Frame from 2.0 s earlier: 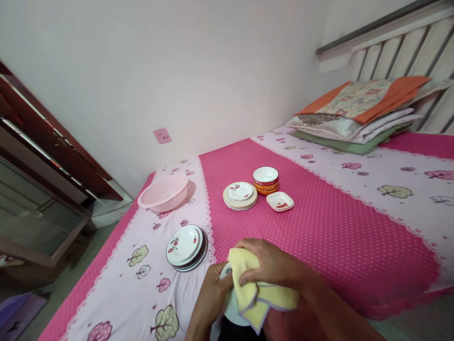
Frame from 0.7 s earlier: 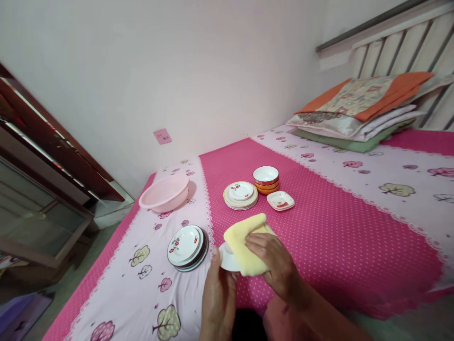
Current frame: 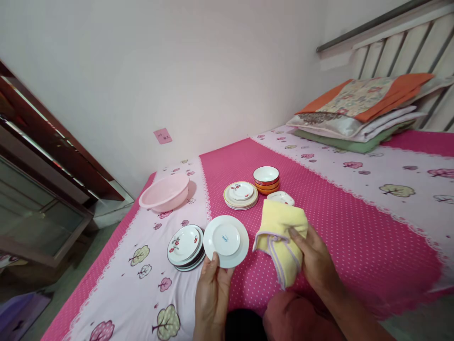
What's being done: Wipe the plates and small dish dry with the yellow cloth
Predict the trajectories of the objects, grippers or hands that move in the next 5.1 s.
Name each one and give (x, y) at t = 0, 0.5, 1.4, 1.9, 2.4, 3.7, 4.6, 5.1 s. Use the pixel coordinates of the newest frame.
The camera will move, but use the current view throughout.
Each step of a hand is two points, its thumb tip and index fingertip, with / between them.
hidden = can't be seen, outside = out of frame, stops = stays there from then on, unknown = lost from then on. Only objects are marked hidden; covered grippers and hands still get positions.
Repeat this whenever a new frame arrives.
yellow cloth: (281, 239) (252, 255) (236, 238) (245, 235) (232, 232) (255, 243) (267, 245) (255, 226)
small white plate with red flowers: (226, 242) (233, 245) (229, 240) (230, 227) hidden (240, 234) (244, 236) (240, 238)
left hand: (217, 251)/(209, 237) (230, 257)/(223, 238) (230, 255)/(227, 241) (230, 242)/(230, 229) (224, 245)/(223, 228) (254, 258)/(245, 235) (242, 247)/(239, 235) (240, 247)/(233, 231)
right hand: (287, 229)/(284, 219) (259, 259)/(251, 243) (234, 220)/(224, 214) (241, 254)/(236, 231) (227, 248)/(211, 235) (253, 218)/(247, 216) (259, 221)/(256, 219) (260, 250)/(253, 221)

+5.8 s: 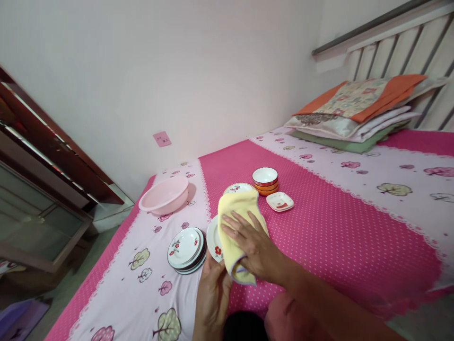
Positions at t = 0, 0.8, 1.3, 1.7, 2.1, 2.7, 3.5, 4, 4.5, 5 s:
yellow cloth: (238, 229) (246, 253) (245, 267) (256, 261) (261, 278) (268, 246) stops
small white plate with red flowers: (223, 240) (222, 239) (225, 246) (222, 246) (238, 250) (234, 218) hidden hidden (240, 191) (240, 191)
left hand: (227, 257)/(218, 235) (227, 258)/(214, 239) (231, 265)/(224, 248) (223, 257)/(213, 244) (230, 258)/(228, 252) (226, 223)/(221, 228) unknown
right hand: (237, 253)/(220, 228) (240, 263)/(234, 245) (239, 283)/(221, 276) (257, 250)/(247, 236) (255, 252)/(251, 247) (274, 236)/(274, 227) stops

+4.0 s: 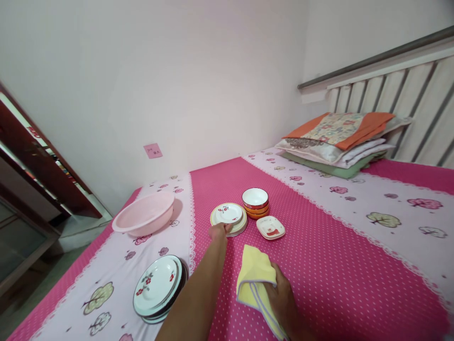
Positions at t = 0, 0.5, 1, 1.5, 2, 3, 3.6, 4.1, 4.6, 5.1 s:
yellow cloth: (256, 281) (256, 282) (257, 281) (257, 281) (258, 283) (258, 282) (259, 277) (272, 276) (266, 284) (246, 286)
small white plate with red flowers: (157, 283) (157, 283) (157, 283) (157, 283) (157, 285) (147, 285) (182, 332) (188, 340) (200, 339) (214, 324)
right hand: (264, 275)/(262, 261) (264, 275)/(262, 262) (264, 274)/(263, 262) (263, 275)/(263, 262) (263, 274)/(264, 264) (262, 274)/(262, 263) (275, 265)/(266, 265) (294, 265)/(284, 263) (274, 278)/(272, 275) (248, 304)/(244, 278)

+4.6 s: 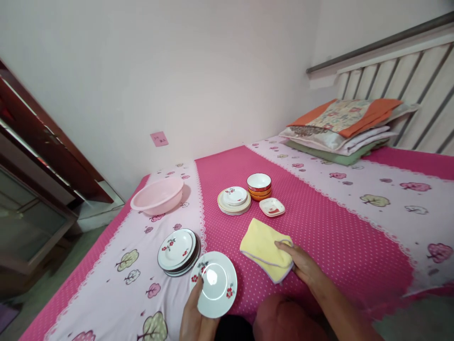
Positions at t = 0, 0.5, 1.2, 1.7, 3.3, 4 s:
yellow cloth: (266, 248) (251, 244) (223, 267) (231, 247) (225, 259) (240, 244)
small white plate with red flowers: (214, 283) (226, 270) (229, 273) (232, 275) (237, 273) (233, 283)
left hand: (200, 278)/(208, 263) (205, 260)/(216, 250) (212, 257)/(222, 243) (213, 260)/(223, 244) (211, 265)/(223, 250) (228, 264)/(232, 265)
right hand: (273, 243)/(271, 243) (253, 254)/(250, 239) (230, 304)/(220, 291) (243, 264)/(226, 237) (226, 288)/(210, 268) (247, 265)/(237, 235)

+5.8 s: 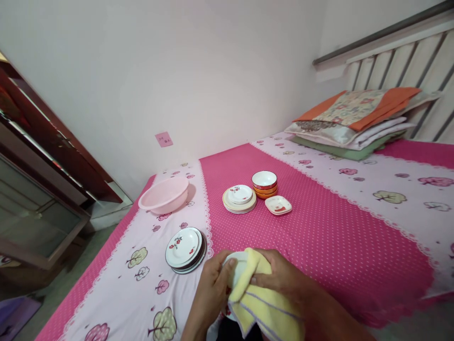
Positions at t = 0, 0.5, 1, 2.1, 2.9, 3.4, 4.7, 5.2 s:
yellow cloth: (261, 296) (261, 294) (260, 292) (256, 251) (247, 263) (258, 248) hidden (276, 283)
small white plate with red flowers: (238, 277) (229, 262) (239, 277) (236, 259) (236, 249) (236, 252) (243, 254) (248, 259)
left hand: (237, 257)/(243, 266) (214, 252)/(219, 256) (226, 251)/(231, 264) (224, 256)/(227, 247) (235, 264)/(234, 250) (229, 264)/(227, 250) (250, 283)/(245, 260) (232, 281)/(226, 258)

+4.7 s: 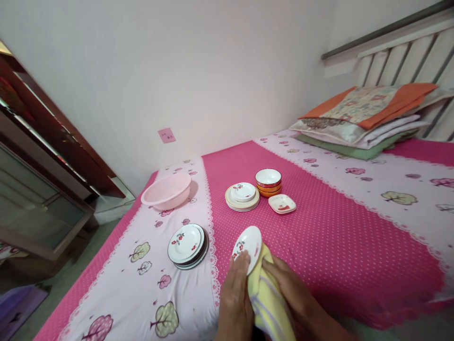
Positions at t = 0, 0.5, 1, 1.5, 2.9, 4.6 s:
yellow cloth: hidden (280, 282) (278, 270) (259, 267) (270, 248) (270, 247)
small white plate with red flowers: (246, 251) (251, 257) (238, 255) (240, 256) (224, 230) (242, 190)
left hand: (253, 280)/(248, 257) (236, 278)/(229, 255) (228, 267)/(227, 252) (237, 271)/(235, 255) (217, 242)/(213, 240) (232, 190)/(230, 191)

